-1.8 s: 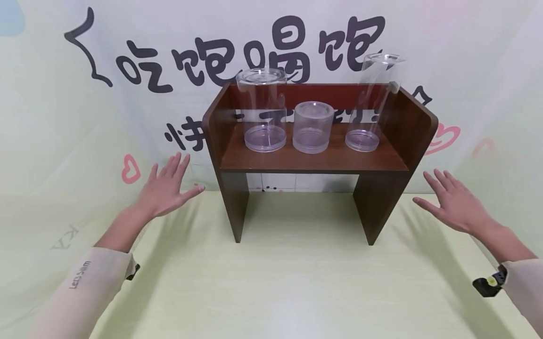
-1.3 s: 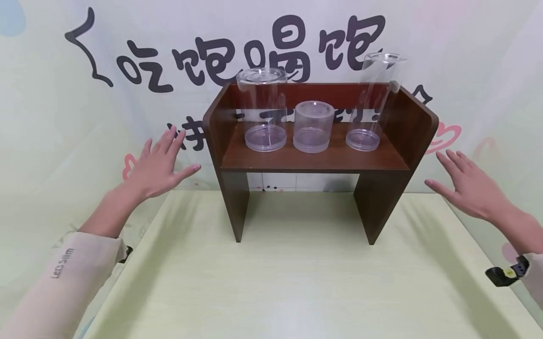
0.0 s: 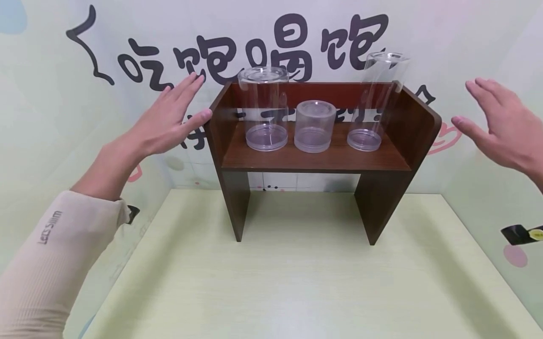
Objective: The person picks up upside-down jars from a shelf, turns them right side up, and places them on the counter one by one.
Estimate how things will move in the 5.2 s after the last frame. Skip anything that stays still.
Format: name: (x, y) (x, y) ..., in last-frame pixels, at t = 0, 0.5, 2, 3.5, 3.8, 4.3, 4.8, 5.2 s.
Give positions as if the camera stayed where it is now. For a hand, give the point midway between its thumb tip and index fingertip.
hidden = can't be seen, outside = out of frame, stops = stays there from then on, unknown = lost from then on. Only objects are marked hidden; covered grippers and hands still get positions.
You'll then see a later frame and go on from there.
tall narrow clear jar: (375, 102) (375, 102) (374, 102) (396, 112) (405, 124) (393, 151) (366, 171) (353, 178)
left hand: (199, 94) (215, 96) (227, 107) unknown
right hand: (455, 98) (433, 73) (370, 68) (407, 81) (422, 94) (427, 127) (399, 153) (385, 164)

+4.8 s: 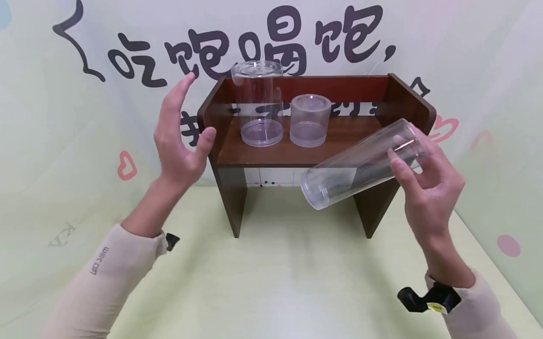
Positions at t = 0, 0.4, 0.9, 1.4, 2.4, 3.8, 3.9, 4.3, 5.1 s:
tall narrow clear jar: (362, 165) (349, 173) (339, 177) (326, 185) (289, 209) (236, 238) (233, 238) (222, 240) (217, 243)
left hand: (195, 101) (236, 145) (282, 175) (279, 186) (252, 202) (224, 221) (222, 221) (215, 223) (213, 228)
right hand: (394, 146) (380, 157) (372, 166) (359, 175) (354, 180) (396, 106) (396, 105) (392, 105) (390, 106)

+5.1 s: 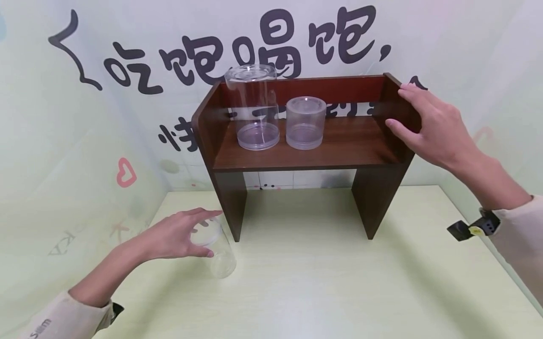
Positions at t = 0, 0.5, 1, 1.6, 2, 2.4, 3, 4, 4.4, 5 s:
left hand: (211, 233) (209, 228) (206, 208) (216, 169) (222, 127) (231, 102) (233, 75) (240, 71) (240, 72) (232, 69)

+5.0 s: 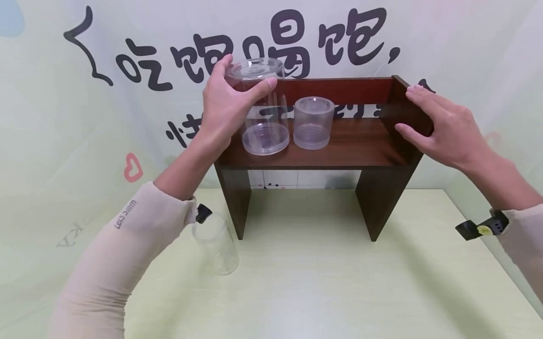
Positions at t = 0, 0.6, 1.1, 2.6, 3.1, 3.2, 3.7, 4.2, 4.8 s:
large wide clear jar: (260, 106) (268, 121) (280, 148) (325, 201) (337, 207) (340, 208) (349, 216) (374, 234) (401, 246)
left hand: (243, 68) (247, 82) (250, 113) (272, 182) (281, 196) (279, 195) (268, 173) (251, 131) (227, 98)
right hand: (394, 111) (394, 111) (400, 121) (346, 209) (359, 211) (363, 211) (375, 211) (382, 220) (397, 239)

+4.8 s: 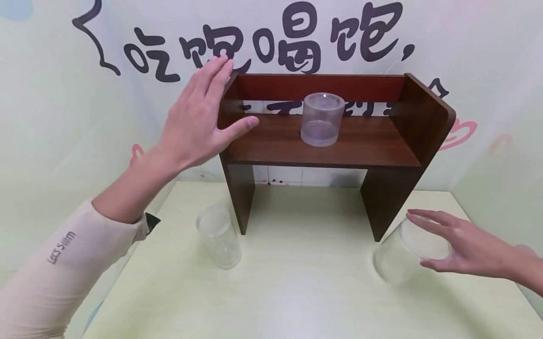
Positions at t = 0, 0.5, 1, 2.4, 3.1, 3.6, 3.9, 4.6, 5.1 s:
large wide clear jar: (410, 249) (421, 251) (432, 250) stops
right hand: (404, 240) (414, 238) (415, 233) (404, 187) (368, 130) (341, 113) (330, 105) (311, 101) (315, 104)

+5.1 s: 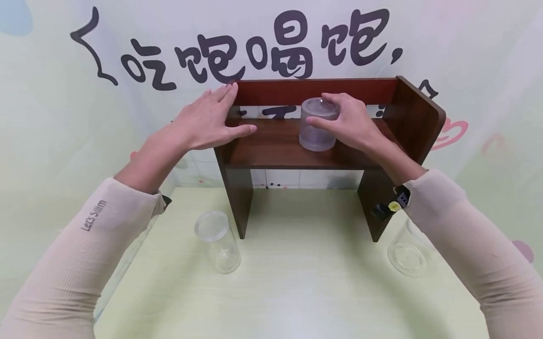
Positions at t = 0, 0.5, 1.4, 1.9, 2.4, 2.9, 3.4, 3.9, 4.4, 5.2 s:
short frosted jar: (319, 124) (329, 130) (346, 161) (342, 185) (334, 193) (327, 191) (324, 198) (315, 206) (302, 222) (292, 248)
left hand: (239, 106) (239, 108) (239, 106) (239, 103) (270, 135) (306, 191) (304, 200) (298, 204) (291, 217) (285, 237)
right hand: (308, 108) (319, 111) (340, 145) (341, 170) (338, 179) (337, 178) (331, 189) (324, 196) (342, 176) (386, 115)

